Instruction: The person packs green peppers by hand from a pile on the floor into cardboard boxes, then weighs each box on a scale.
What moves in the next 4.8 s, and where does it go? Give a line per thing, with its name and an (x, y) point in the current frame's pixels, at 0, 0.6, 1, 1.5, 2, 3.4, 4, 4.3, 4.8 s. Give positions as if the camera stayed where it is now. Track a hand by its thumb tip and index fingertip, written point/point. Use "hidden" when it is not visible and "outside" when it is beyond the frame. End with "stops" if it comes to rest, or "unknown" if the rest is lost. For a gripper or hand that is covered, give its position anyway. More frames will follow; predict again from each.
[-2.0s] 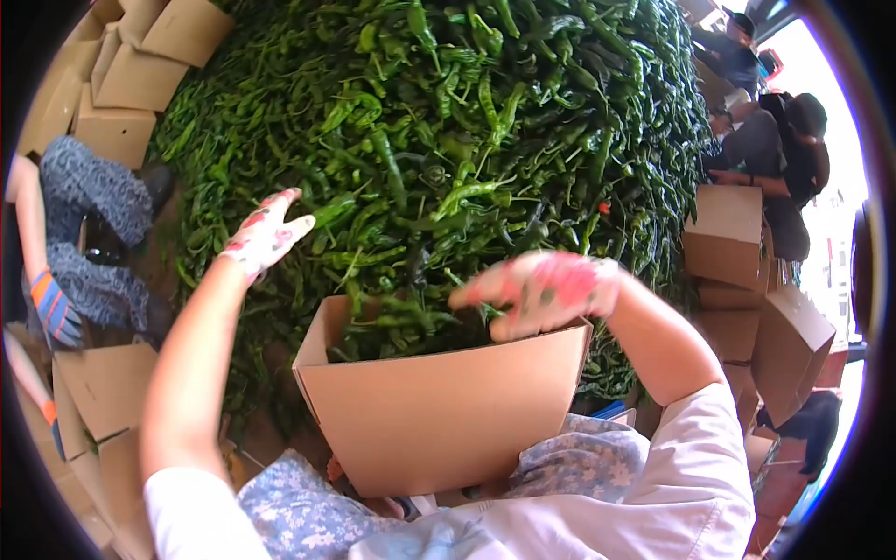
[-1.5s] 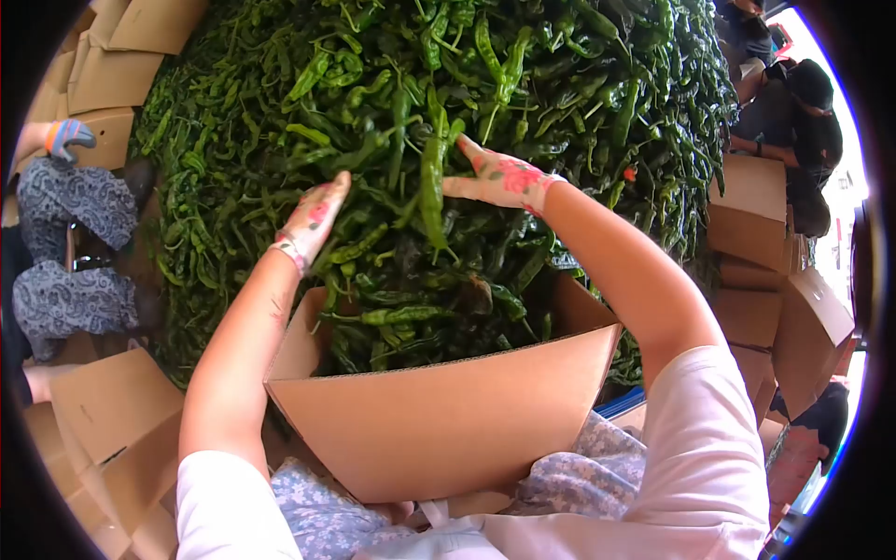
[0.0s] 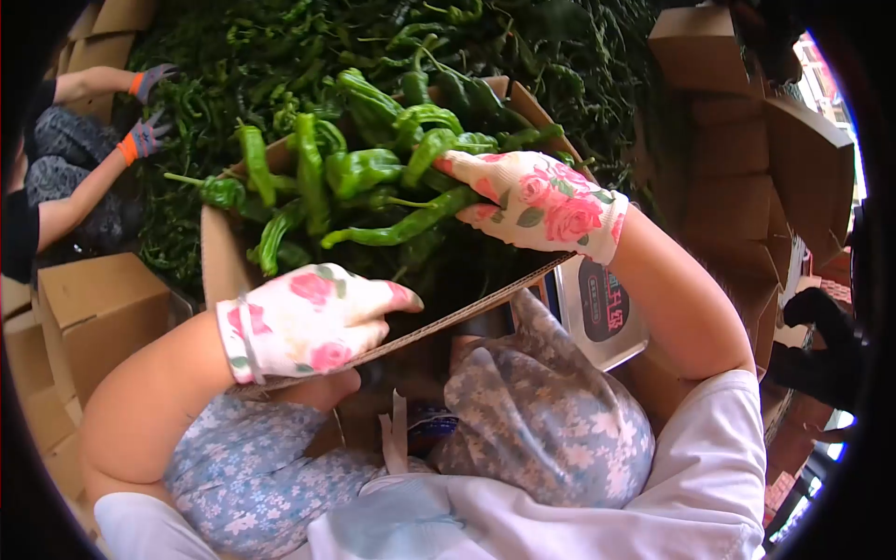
cardboard box: (392, 245) (454, 287) (451, 270) (458, 263) (459, 264) (437, 270) (438, 267) (419, 246) (392, 261)
bunch of green peppers: (371, 168) (440, 181) (427, 184) (449, 170) (372, 153) (305, 200) (347, 278) (359, 230) (302, 266)
left hand: (384, 340)/(402, 316) (438, 260)/(464, 224) (422, 285)/(457, 261) (471, 269)/(474, 266) (407, 239)/(438, 227) (350, 320)/(385, 277) (325, 322)/(328, 256) (357, 281)/(349, 216) (208, 303)/(206, 289)
right hand: (476, 214)/(443, 162) (579, 350)/(567, 319) (570, 352)/(562, 324) (571, 352)/(565, 319) (561, 353)/(558, 323) (532, 362)/(527, 334) (530, 359)/(524, 333) (534, 373)/(529, 330) (530, 383)/(520, 361)

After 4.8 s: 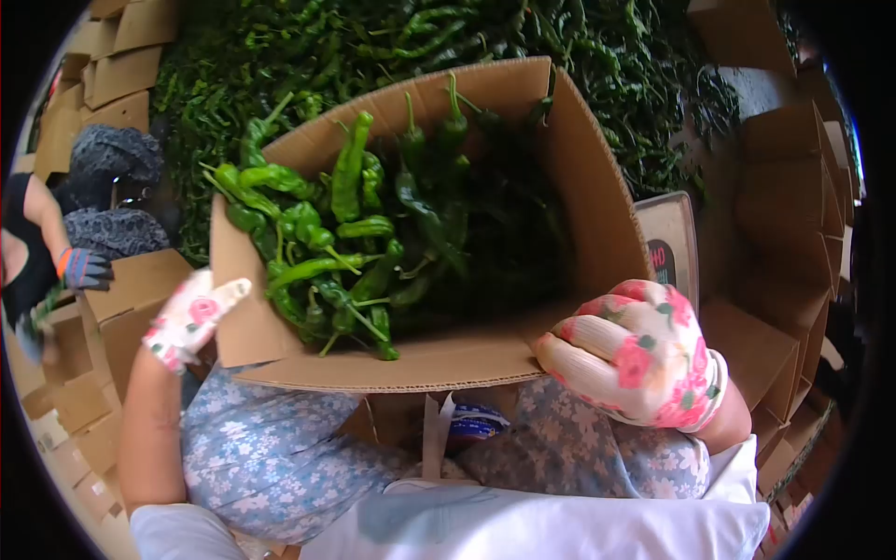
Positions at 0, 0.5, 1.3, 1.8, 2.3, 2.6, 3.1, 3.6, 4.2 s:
cardboard box: (427, 238) (422, 203) (697, 247) stops
bunch of green peppers: (322, 238) (236, 358) hidden hidden hidden hidden hidden hidden hidden
bunch of green peppers: hidden hidden hidden (368, 111) (355, 115) (340, 88) hidden hidden hidden
left hand: (232, 280)/(233, 267) (160, 336)/(156, 325) (404, 174)/(399, 172) (331, 98)/(297, 108) (346, 103)/(332, 110) (323, 99)/(314, 107) unknown
right hand: (570, 377)/(559, 349) (655, 426)/(667, 429) (524, 542)/(546, 456) (430, 142)/(475, 148) (373, 114)/(394, 122) (349, 124)/(406, 126) unknown

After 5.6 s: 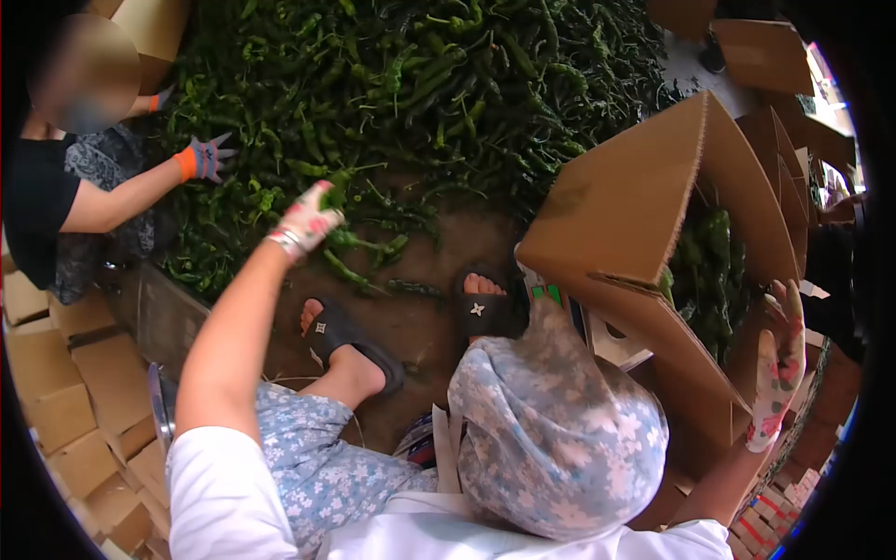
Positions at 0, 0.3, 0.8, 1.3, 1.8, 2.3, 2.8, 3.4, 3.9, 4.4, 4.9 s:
cardboard box: (665, 252) (665, 252) (665, 252) (707, 248) hidden hidden outside hidden hidden outside (296, 549)
few long green peppers: (336, 196) (287, 176) (755, 287) hidden hidden hidden hidden hidden hidden hidden hidden
left hand: (340, 216)/(331, 189) (251, 64)/(282, 39) (745, 207)/(700, 121) (745, 221)/(662, 183) unknown
right hand: (766, 329)/(788, 288) (762, 378)/(788, 336) (792, 401)/(797, 384) (813, 377)/(806, 393) unknown

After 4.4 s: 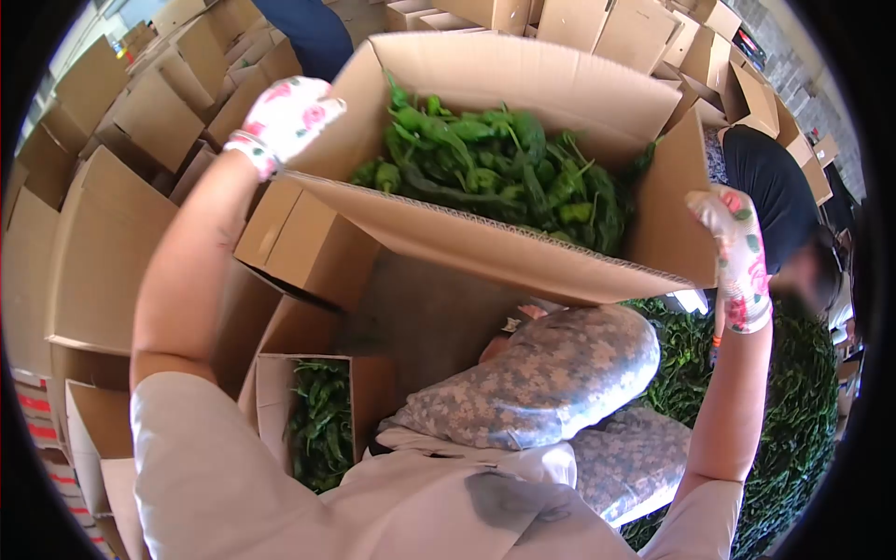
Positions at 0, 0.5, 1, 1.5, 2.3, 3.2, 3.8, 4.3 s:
cardboard box: (504, 175) (454, 233) (467, 216) (467, 216) (467, 216) (488, 195) hidden hidden
cardboard box: (305, 245) (305, 245) (324, 211) (440, 43) (821, 382) (719, 438) outside outside
left hand: (345, 110)/(323, 107) (290, 166)/(274, 160) (269, 228)/(255, 233) (136, 125)/(159, 74) (801, 357)/(815, 328) (506, 233)/(502, 224) (630, 305)/(649, 297) (614, 265)/(615, 260)
right hand: (702, 209)/(693, 200) (548, 251)/(557, 256) (324, 255)/(349, 259) (409, 218)/(457, 137) unknown

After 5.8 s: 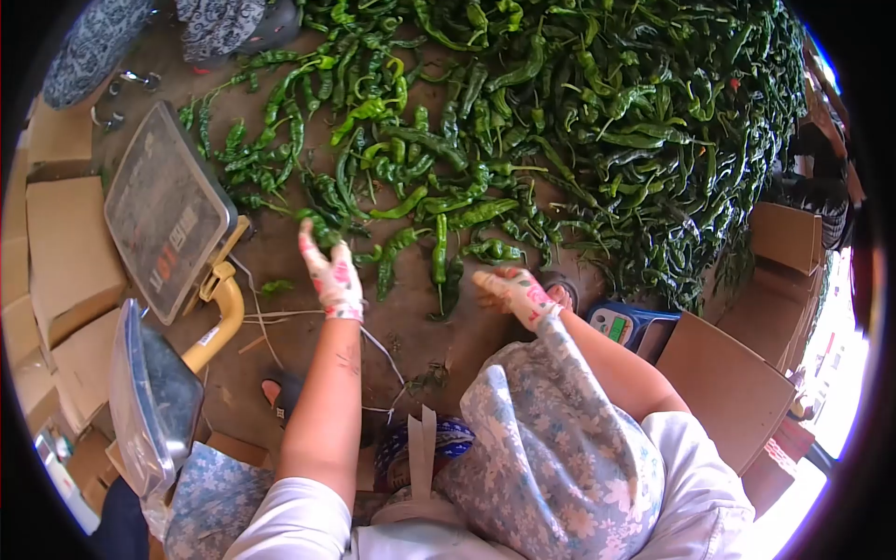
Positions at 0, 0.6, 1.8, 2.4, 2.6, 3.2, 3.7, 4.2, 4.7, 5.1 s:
bunch of green peppers: (413, 224) (433, 195) hidden hidden hidden hidden hidden hidden hidden hidden
small handful of green peppers: hidden hidden hidden (463, 280) (463, 280) (463, 280) (428, 267) (466, 272) (778, 511) hidden
left hand: (339, 241)/(310, 219) (392, 198)/(377, 172) unknown
right hand: (477, 269)/(475, 275) (509, 184)/(505, 173) unknown

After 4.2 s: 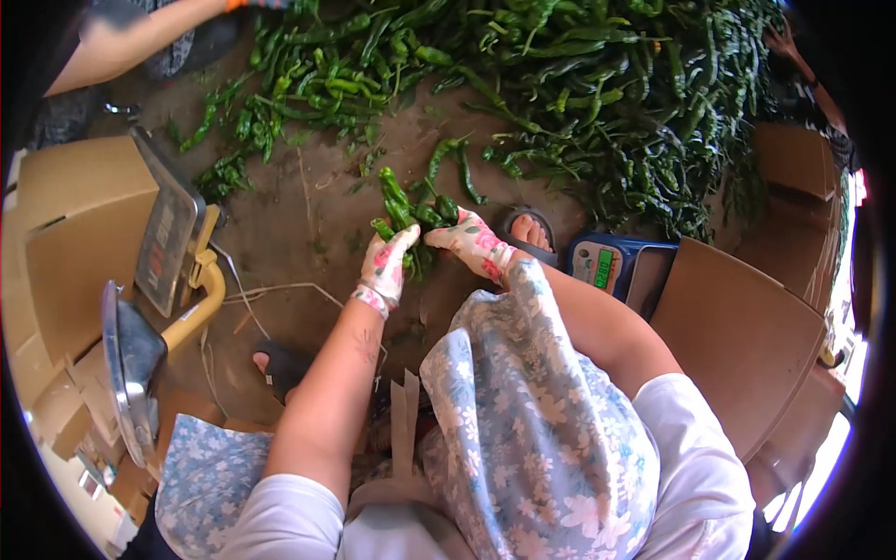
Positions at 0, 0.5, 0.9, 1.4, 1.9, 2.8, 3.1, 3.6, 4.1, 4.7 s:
green pepper scraps: hidden hidden hidden (261, 284) (395, 205) outside outside outside hidden hidden
bunch of green peppers: hidden hidden hidden hidden hidden (587, 64) (612, 45) (766, 105) hidden hidden

